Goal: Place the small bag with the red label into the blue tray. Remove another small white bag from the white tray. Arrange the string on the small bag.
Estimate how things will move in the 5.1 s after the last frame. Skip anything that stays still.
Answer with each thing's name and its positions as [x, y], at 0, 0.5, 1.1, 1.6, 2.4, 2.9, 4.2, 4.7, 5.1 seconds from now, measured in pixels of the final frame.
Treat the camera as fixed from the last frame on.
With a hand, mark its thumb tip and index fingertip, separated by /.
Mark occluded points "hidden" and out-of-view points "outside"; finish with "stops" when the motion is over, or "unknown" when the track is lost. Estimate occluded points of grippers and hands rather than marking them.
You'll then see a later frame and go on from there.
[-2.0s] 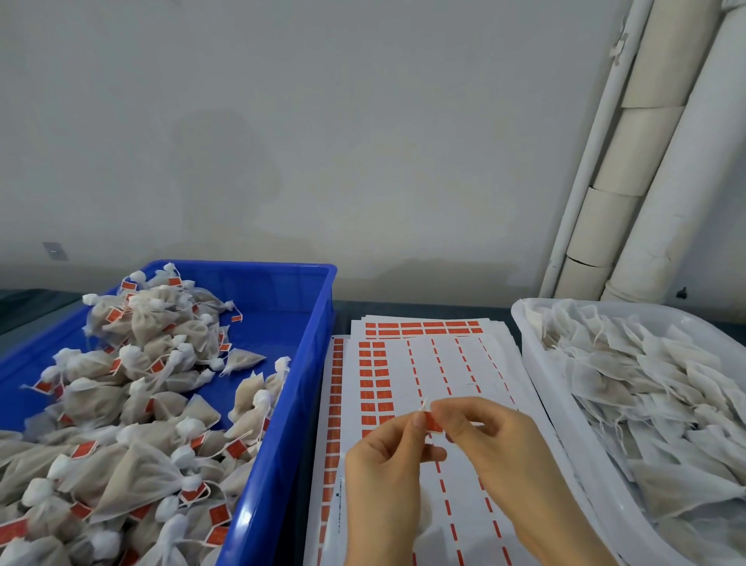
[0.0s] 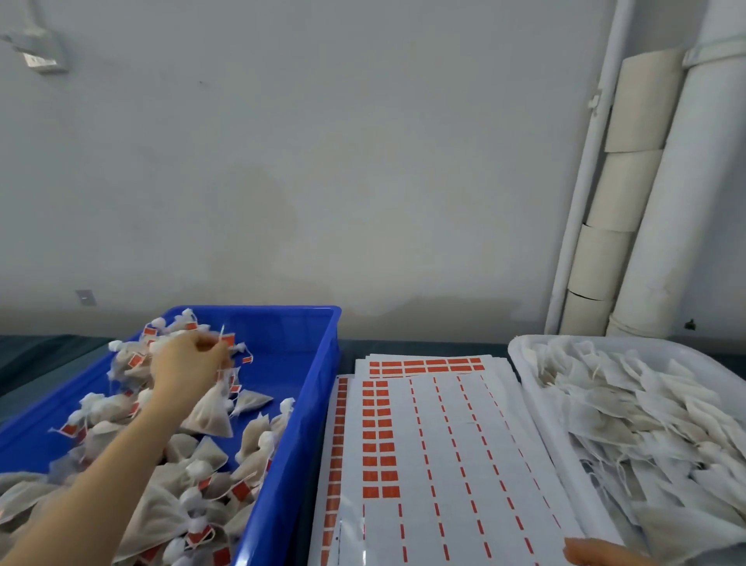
small white drawstring bag: hidden hidden hidden [625, 513] [520, 494] [444, 547] [415, 507] [420, 523] [421, 553]

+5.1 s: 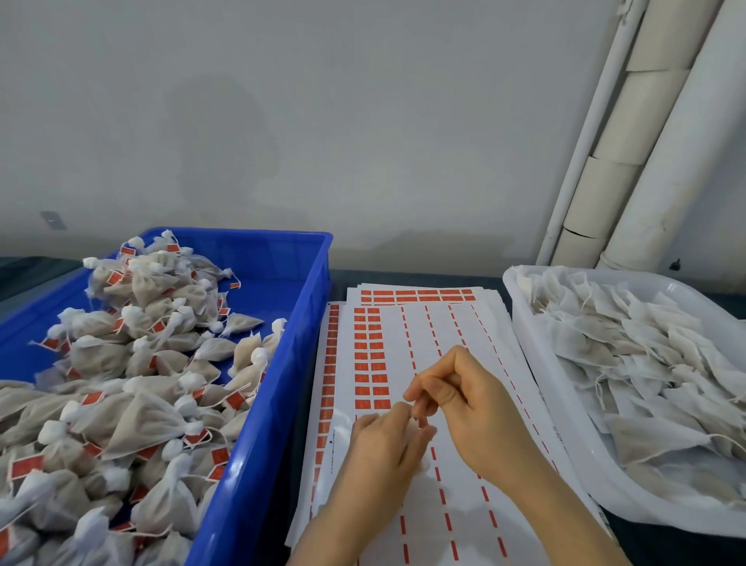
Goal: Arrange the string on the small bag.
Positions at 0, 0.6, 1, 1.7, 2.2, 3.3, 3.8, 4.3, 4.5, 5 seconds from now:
small white drawstring bag: [414, 449] hidden hidden [425, 457] [427, 415] [423, 445] [429, 455] [422, 442] [423, 449] [417, 467]
left hand: [432, 423]/[428, 413] [411, 416]/[447, 429] [414, 411]/[437, 428] [415, 433]/[419, 442] [415, 391]/[411, 403] [416, 399]/[425, 397] [428, 420]/[429, 410] [417, 414]/[431, 421] [412, 416]/[426, 417] [413, 422]/[422, 410]
right hand: [419, 373]/[416, 383] [435, 403]/[425, 411] [457, 446]/[458, 451] [420, 423]/[416, 429] [428, 414]/[432, 416] [400, 432]/[398, 435] [441, 404]/[423, 444] [377, 420]/[408, 425] [387, 441]/[416, 451] [414, 426]/[417, 425]

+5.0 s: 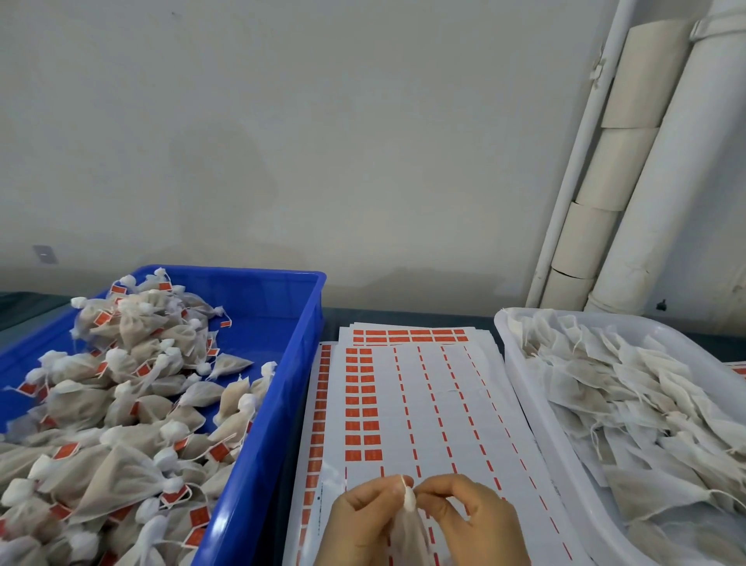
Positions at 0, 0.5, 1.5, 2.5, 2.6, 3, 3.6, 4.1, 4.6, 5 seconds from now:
small white drawstring bag: [409, 531] [420, 540] [411, 503] [424, 505] [429, 508] [437, 514] [430, 505] [403, 492] [411, 517] [395, 525]
left hand: [405, 479]/[414, 467] [420, 489]/[426, 480] [418, 439]/[423, 441] [415, 434]/[428, 440] [417, 436]/[432, 442] [429, 439]/[428, 437] [426, 438]/[436, 427] [421, 434]/[410, 416] [436, 458]/[428, 445] [424, 472]/[415, 434]
right hand: [406, 483]/[410, 482] [421, 497]/[434, 502] [418, 441]/[422, 442] [418, 429]/[406, 423] [419, 426]/[415, 429] [425, 432]/[402, 435] [418, 416]/[423, 432] [435, 407]/[439, 422] [459, 415]/[435, 435] [442, 413]/[443, 445]

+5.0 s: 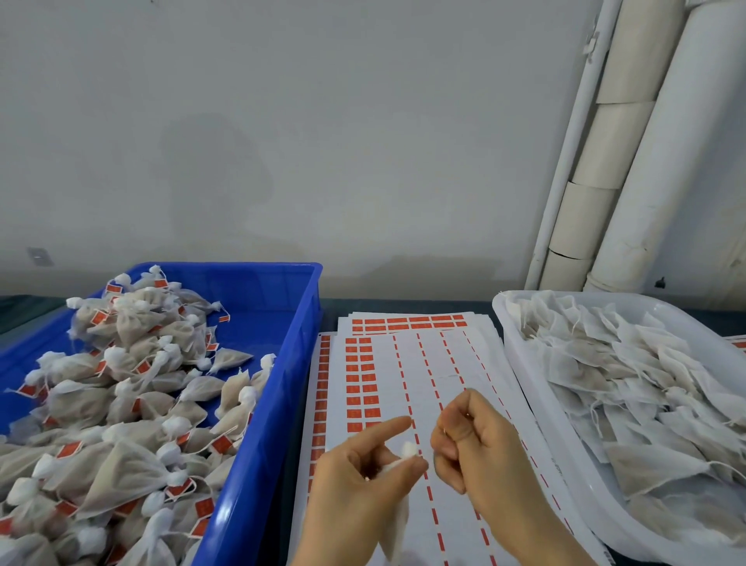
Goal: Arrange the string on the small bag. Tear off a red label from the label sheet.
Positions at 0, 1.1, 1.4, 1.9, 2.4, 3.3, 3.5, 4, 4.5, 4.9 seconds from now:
small white drawstring bag: [396, 508] [402, 507] [400, 524] [382, 520] [363, 523] [355, 484] [361, 492] [365, 496] [370, 493] [372, 496]
small red label: hidden hidden [366, 440] [366, 440] [366, 440] [366, 440] [366, 440] [373, 437] [378, 431] [378, 432]
white sheet of red labels: [432, 442] [432, 442] [432, 442] [432, 442] [432, 442] [435, 431] [435, 432] [438, 427] stops
left hand: [424, 455]/[414, 418] [409, 458]/[411, 461] [412, 480]/[409, 476] [392, 471]/[393, 470] [360, 451]/[370, 462] [348, 427]/[347, 426] [355, 441]/[352, 437] [360, 442]/[357, 440] [369, 437]/[360, 442] [368, 440]/[361, 446]
right hand: [440, 396]/[441, 428] [426, 417]/[426, 447] [422, 435]/[436, 464] [410, 431]/[416, 462] [378, 410]/[376, 411] [376, 447]/[390, 412] [372, 443]/[378, 415] [357, 452]/[365, 430] [369, 438]/[378, 431] [373, 430]/[379, 437]

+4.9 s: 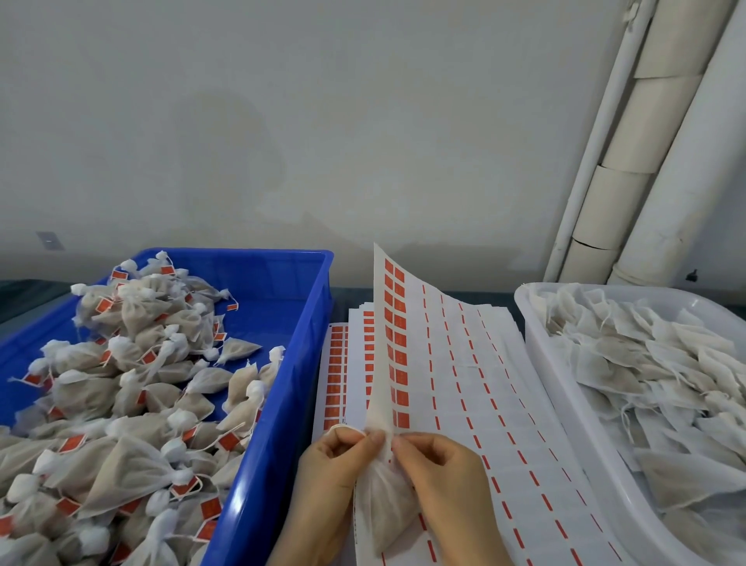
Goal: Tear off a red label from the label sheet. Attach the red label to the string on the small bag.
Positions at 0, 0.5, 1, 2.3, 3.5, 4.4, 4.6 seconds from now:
small white drawstring bag: [388, 504] [388, 503] [392, 503] [371, 475] [410, 505] [428, 517] [437, 515]
small red label: [396, 439] [396, 436] [401, 439] [472, 403] [461, 363] [469, 413] [452, 428]
white sheet of red labels: [464, 432] [463, 430] [465, 431] [440, 439] stops
left hand: [384, 444]/[376, 449] [386, 441]/[378, 446] [389, 441]/[383, 443] [381, 433]/[381, 429] [443, 458]/[438, 443] [438, 421]/[446, 422] [442, 424]/[446, 416]
right hand: [389, 433]/[395, 441] [386, 430]/[394, 429] [397, 430]/[398, 443] [475, 421]/[472, 415] [427, 400]/[495, 337] [463, 411]/[462, 401] [444, 427]/[446, 402]

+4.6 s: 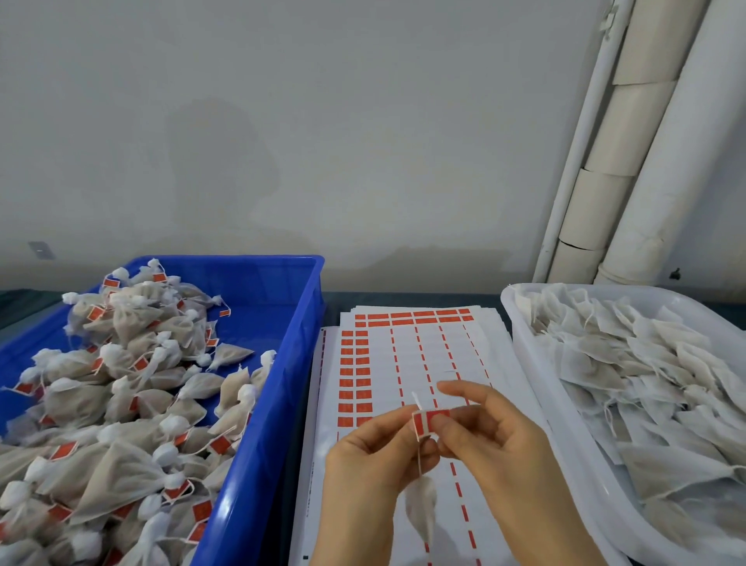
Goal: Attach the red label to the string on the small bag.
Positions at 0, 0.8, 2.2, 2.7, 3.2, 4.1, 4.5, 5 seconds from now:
small white drawstring bag: [421, 509] [410, 521] [405, 511] hidden hidden [419, 516] [417, 527] [405, 534]
small red label: [430, 422] [431, 421] [424, 436] [424, 434] [420, 429] [409, 421] [405, 414] [405, 416]
left hand: [426, 421]/[429, 413] [426, 430]/[435, 414] [424, 427]/[430, 429] [426, 432]/[420, 429] [432, 440]/[419, 418] [408, 424]/[418, 409] [408, 426]/[426, 410] [404, 418]/[420, 411]
right hand: [427, 423]/[429, 399] [418, 416]/[430, 404] [420, 402]/[425, 409] [419, 398]/[420, 406] [420, 394]/[421, 406] [436, 383]/[429, 378] [415, 415]/[397, 378] [406, 410]/[406, 405]

